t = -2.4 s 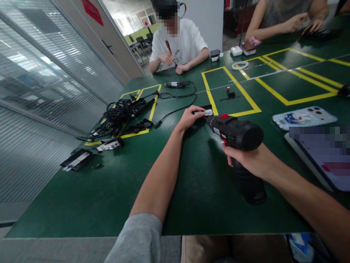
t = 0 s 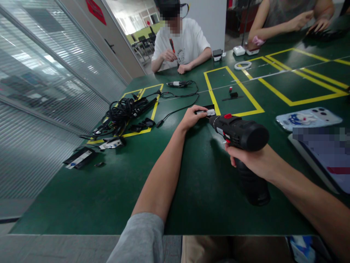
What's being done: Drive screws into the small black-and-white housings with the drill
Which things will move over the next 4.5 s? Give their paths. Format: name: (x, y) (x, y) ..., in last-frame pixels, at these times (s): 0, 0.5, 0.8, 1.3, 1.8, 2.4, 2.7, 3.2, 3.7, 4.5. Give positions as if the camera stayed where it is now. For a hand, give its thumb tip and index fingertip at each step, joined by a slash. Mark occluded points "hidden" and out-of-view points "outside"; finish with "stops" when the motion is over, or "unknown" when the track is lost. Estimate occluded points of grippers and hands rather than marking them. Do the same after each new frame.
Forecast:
black and red cordless drill: (243, 140) (243, 140) (243, 140) (242, 139) (242, 139) (242, 140) (242, 140) (241, 140) (208, 166) (216, 173)
left hand: (207, 114)/(207, 110) (207, 115)/(207, 110) (207, 115)/(207, 110) (207, 115)/(207, 110) (206, 115)/(207, 110) (206, 116)/(207, 110) (206, 115)/(208, 110) (206, 116)/(207, 110) (208, 117)/(206, 107) (211, 116)/(211, 103)
right hand: (226, 151)/(230, 156) (226, 151)/(231, 158) (226, 151)/(230, 157) (226, 151)/(229, 155) (226, 151)/(230, 154) (226, 150)/(228, 153) (226, 151)/(227, 150) (225, 152)/(223, 143) (216, 183)/(211, 145) (212, 108)/(206, 97)

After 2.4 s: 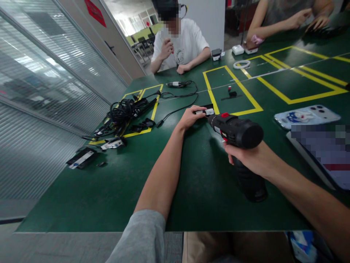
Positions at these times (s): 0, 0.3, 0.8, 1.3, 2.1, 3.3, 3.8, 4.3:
black and red cordless drill: (239, 138) (239, 138) (238, 138) (206, 164) (214, 171) stops
small black housing shell: (206, 107) (206, 108) (206, 107) (205, 109) (204, 110) (164, 116) (141, 138) (83, 193)
small white housing insert: (209, 112) (209, 111) (209, 112) (207, 112) hidden (214, 104) (211, 107) (181, 113)
left hand: (205, 115)/(206, 109) (205, 115)/(206, 109) (205, 115)/(206, 110) (206, 117)/(205, 106) (210, 116)/(209, 102) (165, 118)/(161, 118) unknown
right hand: (224, 148)/(226, 151) (224, 149)/(225, 148) (222, 150)/(221, 142) (215, 180)/(209, 143) (210, 107)/(204, 96) (221, 105)/(219, 102) (219, 108)/(216, 104) (193, 116)/(189, 112)

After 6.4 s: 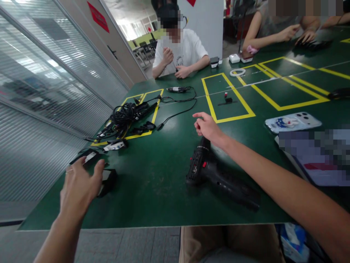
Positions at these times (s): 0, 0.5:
left hand: (105, 162)/(88, 157) (191, 146)/(195, 134)
right hand: (198, 120)/(191, 116) (188, 144)/(177, 133)

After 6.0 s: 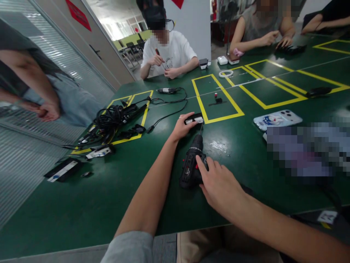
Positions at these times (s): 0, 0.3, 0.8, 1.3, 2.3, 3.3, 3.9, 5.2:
black and red cordless drill: (195, 167) (196, 166) (238, 141) (232, 141) (223, 137) stops
small white housing insert: (196, 121) (199, 118) (198, 118) (197, 118) (193, 116) stops
right hand: (207, 180)/(197, 156) (209, 180)/(201, 149) (219, 149)/(221, 154) (215, 149)/(216, 151) (210, 146)/(211, 142) (211, 146)/(212, 145) stops

